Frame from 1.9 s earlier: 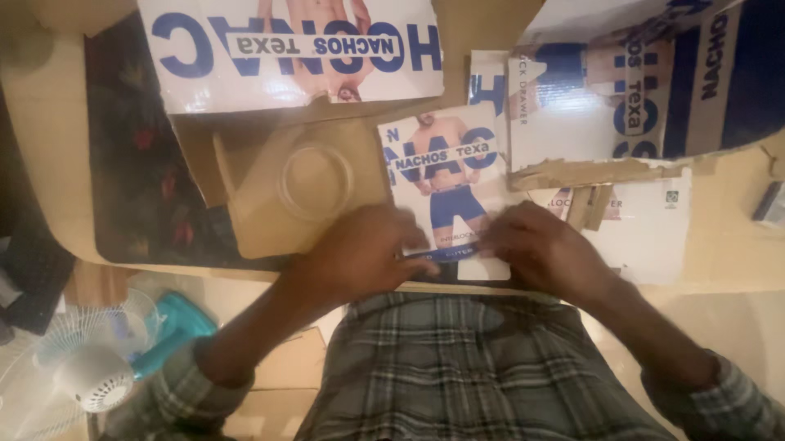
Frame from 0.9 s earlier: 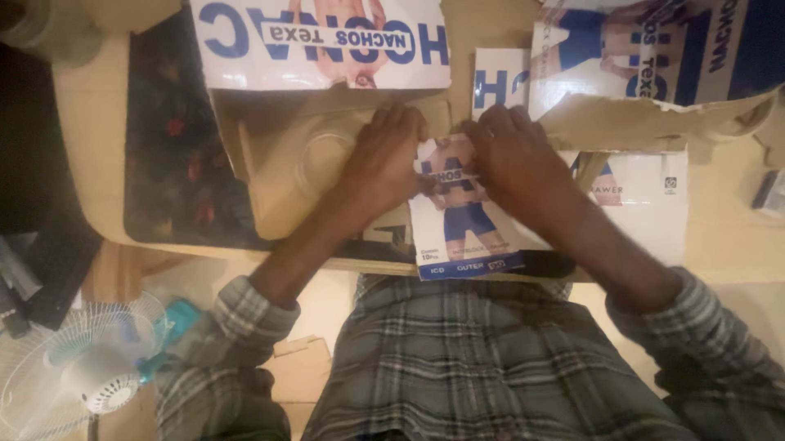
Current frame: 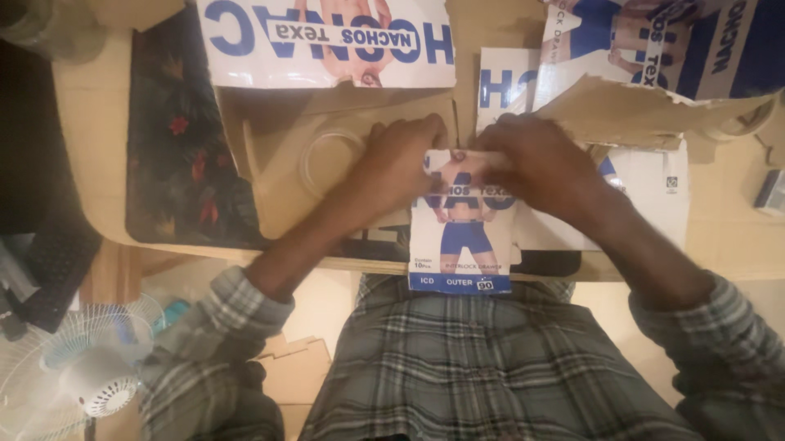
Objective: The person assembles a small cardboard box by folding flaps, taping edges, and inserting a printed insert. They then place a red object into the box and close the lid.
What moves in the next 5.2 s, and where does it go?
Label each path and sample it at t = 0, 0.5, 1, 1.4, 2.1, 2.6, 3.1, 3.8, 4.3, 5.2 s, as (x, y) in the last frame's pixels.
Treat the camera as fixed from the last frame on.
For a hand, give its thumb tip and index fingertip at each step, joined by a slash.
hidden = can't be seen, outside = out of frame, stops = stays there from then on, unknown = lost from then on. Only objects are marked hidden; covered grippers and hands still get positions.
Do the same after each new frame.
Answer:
small printed cardboard panel: (461, 218) (465, 218) (466, 230) (456, 224) (459, 233) (459, 229) (463, 235) (467, 232) (465, 228) (466, 76)
left hand: (441, 186)/(439, 147) (449, 158)/(450, 155) (433, 180)/(440, 170) (433, 165)/(438, 162) (413, 203)/(425, 186) (422, 185)/(428, 176) (436, 183)/(437, 177) (418, 193)/(418, 185) (422, 193)/(393, 137) (463, 81)/(462, 13)
right hand: (477, 182)/(479, 148) (476, 160)/(476, 149) (481, 175)/(474, 165) (491, 167)/(485, 157) (490, 192)/(481, 179) (484, 184)/(475, 169) (475, 186)/(472, 176) (505, 181)/(495, 170) (515, 178)/(511, 165) (624, 151)/(626, 149)

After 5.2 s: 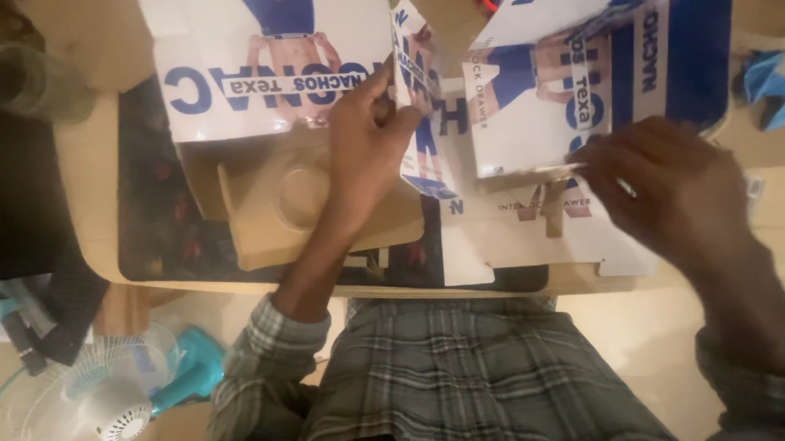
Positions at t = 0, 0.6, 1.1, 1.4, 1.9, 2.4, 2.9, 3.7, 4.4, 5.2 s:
small printed cardboard panel: (420, 104) (450, 105) (456, 106) (459, 103) (457, 106) (471, 96) (480, 94) stops
partly assembled printed cardboard box: (589, 92) (566, 101) (569, 102) (566, 100) (579, 100) (577, 95) (584, 95) (577, 114) stops
left hand: (417, 109)/(407, 46) (461, 119)/(437, 57) (463, 119)/(440, 57) (479, 105)/(452, 55) (480, 164)/(445, 75) (485, 190)/(491, 91) (487, 185)/(501, 92) (494, 187)/(505, 110) (504, 195)/(516, 125) (504, 193)/(493, 153)
right hand: (583, 162)/(585, 160) (548, 185)/(543, 176) (493, 215)/(503, 172) (484, 193)/(507, 186) (497, 177)/(515, 177) (497, 186)/(515, 180) (514, 203)/(512, 145) (515, 25)/(507, 8) (505, 26)/(502, 7) (495, 36)/(490, 19)

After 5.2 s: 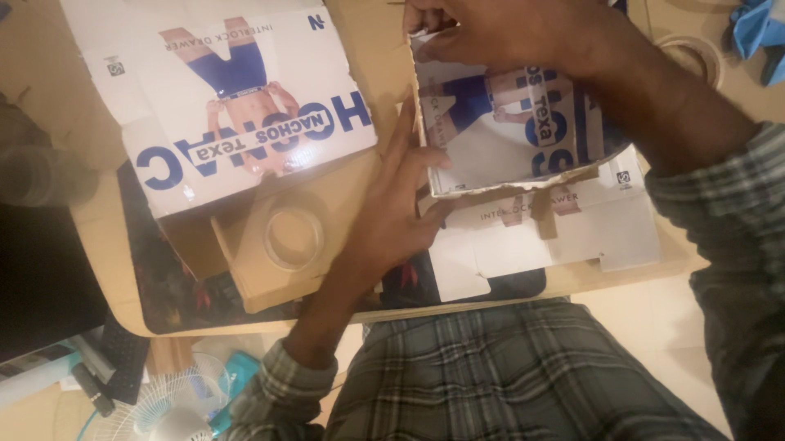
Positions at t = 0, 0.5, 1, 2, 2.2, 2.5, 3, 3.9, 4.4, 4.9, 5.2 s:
small printed cardboard panel: (421, 113) (419, 114) (419, 117) (413, 114) (409, 114) (410, 116) (308, 98) (324, 168) (300, 162) (231, 158) (267, 160)
partly assembled printed cardboard box: (525, 110) (523, 110) (522, 106) (520, 111) (516, 111) (520, 112) (500, 85) stops
red-handled scissors: (423, 10) (423, 10) (423, 10) (423, 10) (423, 10) (423, 10) (423, 10) (423, 10) outside (445, 190) (478, 286)
left hand: (464, 201)/(442, 164) (462, 198)/(441, 156) (451, 201)/(445, 140) (448, 205)/(414, 116) (444, 205)/(412, 119) (461, 220)/(398, 119) (317, 179)/(274, 132) (324, 209)/(313, 180) (301, 203)/(302, 176) (241, 204)/(236, 168) (281, 209)/(269, 170)
right hand: (417, 50)/(412, 34) (414, 48)/(408, 23) (416, 53)/(410, 27) (405, 51)/(403, 13) (407, 54)/(400, 16) (405, 51)/(391, 19) outside outside (429, 0)/outside (462, 218)/(441, 140) (476, 333)/(457, 287)

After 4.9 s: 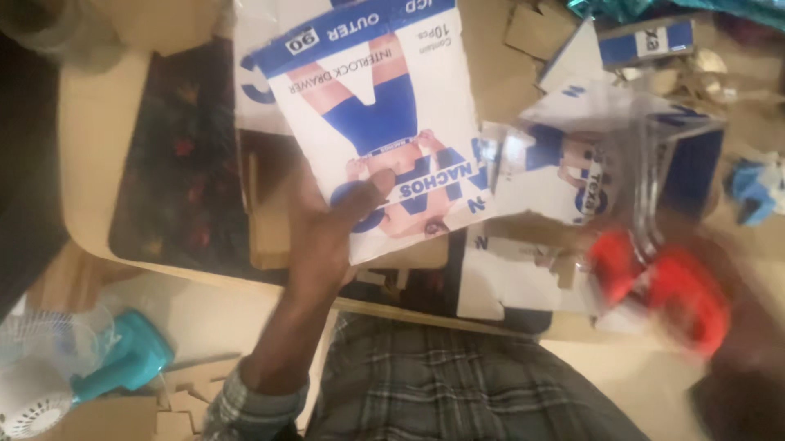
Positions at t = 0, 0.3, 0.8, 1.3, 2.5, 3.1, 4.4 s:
small printed cardboard panel: (380, 129) (427, 149) (506, 176) (512, 202) (490, 261) (477, 301) (624, 356)
red-handled scissors: (645, 251) (540, 329) (571, 335) (565, 332) (560, 330) (541, 336) (759, 368)
left hand: (383, 180)/(365, 137) (430, 203)/(410, 156) (500, 230)/(485, 173) (502, 247)/(488, 199) (483, 297)/(472, 252) (472, 276)/(469, 247) (634, 325)/(622, 295)
right hand: (642, 277)/(636, 205) (539, 370)/(512, 321) (554, 366)/(529, 328) (541, 357)/(523, 323) (540, 347)/(547, 276) (522, 358)/(521, 293) (696, 375)/(669, 296)

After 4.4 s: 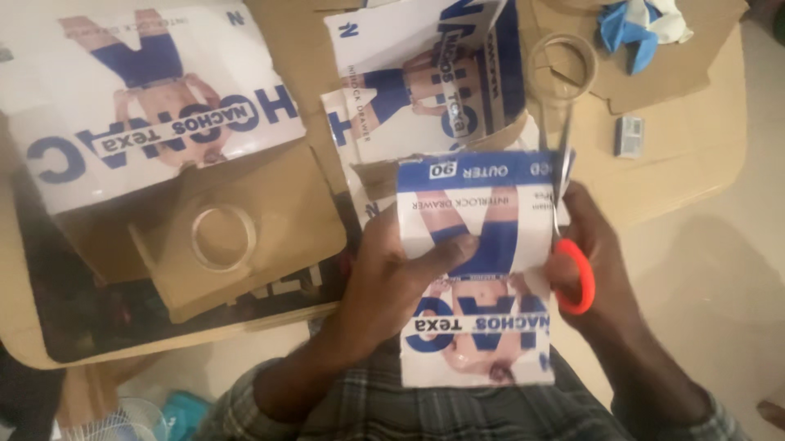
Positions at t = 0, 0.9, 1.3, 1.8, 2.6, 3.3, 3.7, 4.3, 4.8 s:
small printed cardboard panel: (478, 269) (300, 273) (285, 254) (328, 295) (392, 299) (397, 309) (401, 298) (382, 312) (354, 276)
red-handled scissors: (561, 233) hidden hidden (247, 215) stops
left hand: (467, 238)/(466, 211) (271, 249)/(279, 225) (257, 232)/(268, 214) (299, 254)/(298, 222) (318, 226)/(359, 251) (343, 257)/(348, 223) (343, 247)/(360, 238) (359, 262)/(362, 254) (324, 255)/(343, 231)
right hand: (546, 259)/(534, 188) (319, 246)/(315, 232) (314, 255)/(308, 239) (357, 231)/(345, 200) (392, 219)/(377, 215) (396, 221)/(377, 216) (398, 225)/(382, 228) (379, 255)/(395, 254) (367, 238)/(369, 227)

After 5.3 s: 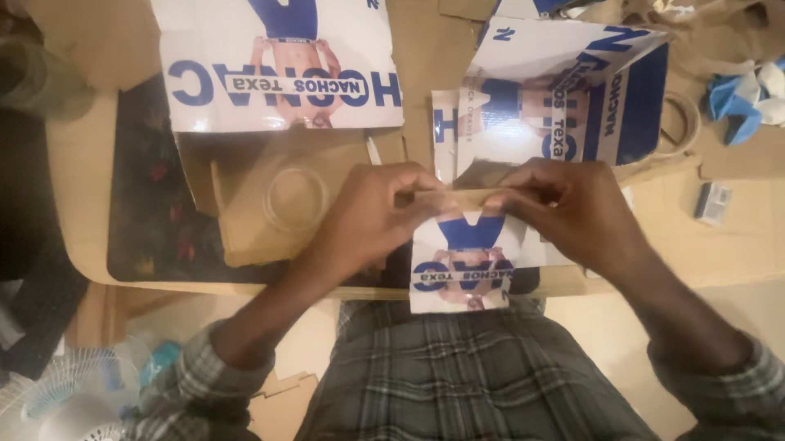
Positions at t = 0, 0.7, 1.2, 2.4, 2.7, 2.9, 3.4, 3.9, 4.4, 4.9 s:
small printed cardboard panel: (464, 250) (462, 241) (442, 180) (470, 278) (456, 270) (458, 268) (470, 265) (473, 285) (459, 256) (419, 187)
left hand: (452, 204)/(450, 200) (440, 205)/(431, 151) (384, 228)/(343, 183) (440, 214)/(439, 185) (448, 227)/(450, 191) (450, 229)/(458, 205) (449, 222)/(450, 221) (447, 240)/(453, 234) (430, 232)/(433, 188) (400, 166)/(384, 94)
right hand: (499, 206)/(498, 203) (528, 179)/(523, 151) (516, 213)/(532, 176) (490, 210)/(473, 210) (477, 222)/(462, 216) (466, 222)/(467, 214) (483, 214)/(477, 206) (513, 236)/(500, 223) (529, 224)/(524, 172) (529, 153)/(528, 110)

